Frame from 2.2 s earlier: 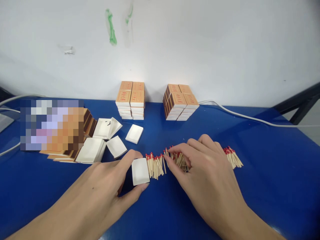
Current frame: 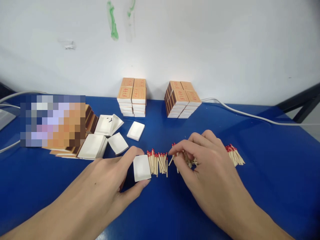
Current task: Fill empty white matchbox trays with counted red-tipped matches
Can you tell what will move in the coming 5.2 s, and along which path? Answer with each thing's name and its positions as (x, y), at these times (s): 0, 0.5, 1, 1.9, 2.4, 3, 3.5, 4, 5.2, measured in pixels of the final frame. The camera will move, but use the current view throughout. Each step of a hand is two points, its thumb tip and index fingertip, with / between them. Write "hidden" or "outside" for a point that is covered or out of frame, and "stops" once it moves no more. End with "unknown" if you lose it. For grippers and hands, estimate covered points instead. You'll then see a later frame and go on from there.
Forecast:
red-tipped match: (171, 159) (172, 159) (170, 159) (168, 160) (165, 154) (166, 153) (165, 155) hidden hidden
right hand: (179, 151)/(172, 157) (184, 152)/(180, 165) (181, 151)/(177, 160) (175, 154)/(180, 165) (175, 160)/(178, 171) (173, 158)/(177, 165) (174, 152)/(166, 147) (177, 156)/(172, 157) (182, 148)/(181, 155)

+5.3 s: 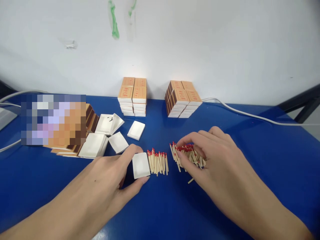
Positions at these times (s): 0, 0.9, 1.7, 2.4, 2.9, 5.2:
right hand: (181, 148)/(181, 154) (175, 149)/(175, 147) (173, 151)/(173, 153) (171, 154)/(174, 161) (178, 155)/(177, 161) (198, 173)/(201, 183)

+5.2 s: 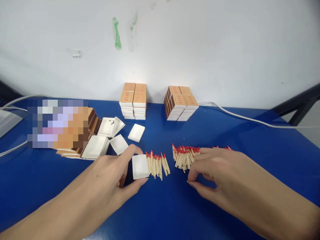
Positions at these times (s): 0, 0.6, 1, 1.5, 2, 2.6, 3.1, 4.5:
white matchbox tray: (141, 167) (138, 167) (139, 167) (138, 167) (142, 171) (138, 174) (138, 174) hidden
small bunch of red-tipped matches: hidden hidden hidden hidden hidden hidden (165, 163) (162, 178)
red-tipped match: (189, 181) (169, 163) (165, 158) (167, 166) hidden hidden hidden hidden
left hand: (144, 175)/(142, 161) (142, 175)/(139, 163) (143, 176)/(140, 165) (144, 176)/(140, 165) (144, 180)/(144, 168) (142, 184)/(138, 168) (140, 184)/(135, 169) unknown
right hand: (196, 173)/(199, 183) (173, 158)/(167, 158) (173, 154)/(166, 160) (176, 163)/(169, 171) (174, 160)/(173, 168) (167, 163)/(171, 171) (170, 162)/(170, 169) (164, 175)/(167, 186)

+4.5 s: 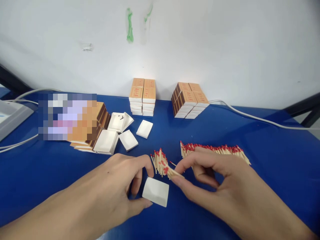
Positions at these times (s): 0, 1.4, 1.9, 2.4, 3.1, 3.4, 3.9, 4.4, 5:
small bunch of red-tipped matches: (173, 173) (157, 184) (161, 194) stops
right hand: (175, 171)/(177, 181) (171, 176)/(167, 186) (185, 164)/(182, 170) (180, 161)/(180, 170) (172, 165)/(174, 166) (178, 166)/(176, 167) (185, 164)/(181, 167) (181, 160)/(178, 165) (184, 158)/(179, 164)

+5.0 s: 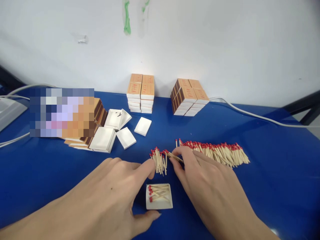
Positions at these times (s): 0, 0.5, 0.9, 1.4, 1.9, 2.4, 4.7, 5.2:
small bunch of red-tipped matches: (173, 156) (174, 172) (160, 198) (156, 195) (159, 195) (161, 198) hidden (161, 204)
left hand: (147, 202)/(148, 192) (147, 196)/(148, 192) (149, 198)/(144, 199) (152, 199)/(142, 199) (148, 203)/(154, 187) (150, 203)/(147, 195) unknown
right hand: (182, 156)/(177, 162) (176, 169)/(179, 177) (165, 199)/(163, 201) (162, 200)/(160, 200) (169, 197)/(161, 202) (181, 197)/(179, 202) unknown

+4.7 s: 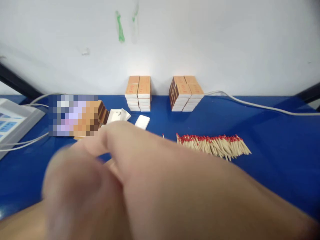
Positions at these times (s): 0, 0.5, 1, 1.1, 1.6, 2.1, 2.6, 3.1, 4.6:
white matchbox tray: hidden (156, 191) (157, 189) (157, 188) (156, 192) (155, 192) (157, 182) (157, 187) hidden
small bunch of red-tipped matches: hidden (156, 192) (157, 189) (157, 188) (155, 192) (155, 192) (157, 182) (155, 188) hidden
red-tipped match: (165, 150) (165, 150) (165, 150) (165, 150) (167, 146) (164, 139) (164, 137) (157, 188) hidden
red-tipped match: (162, 140) (162, 140) (162, 140) (162, 140) (162, 140) (162, 136) (160, 135) (155, 184) hidden

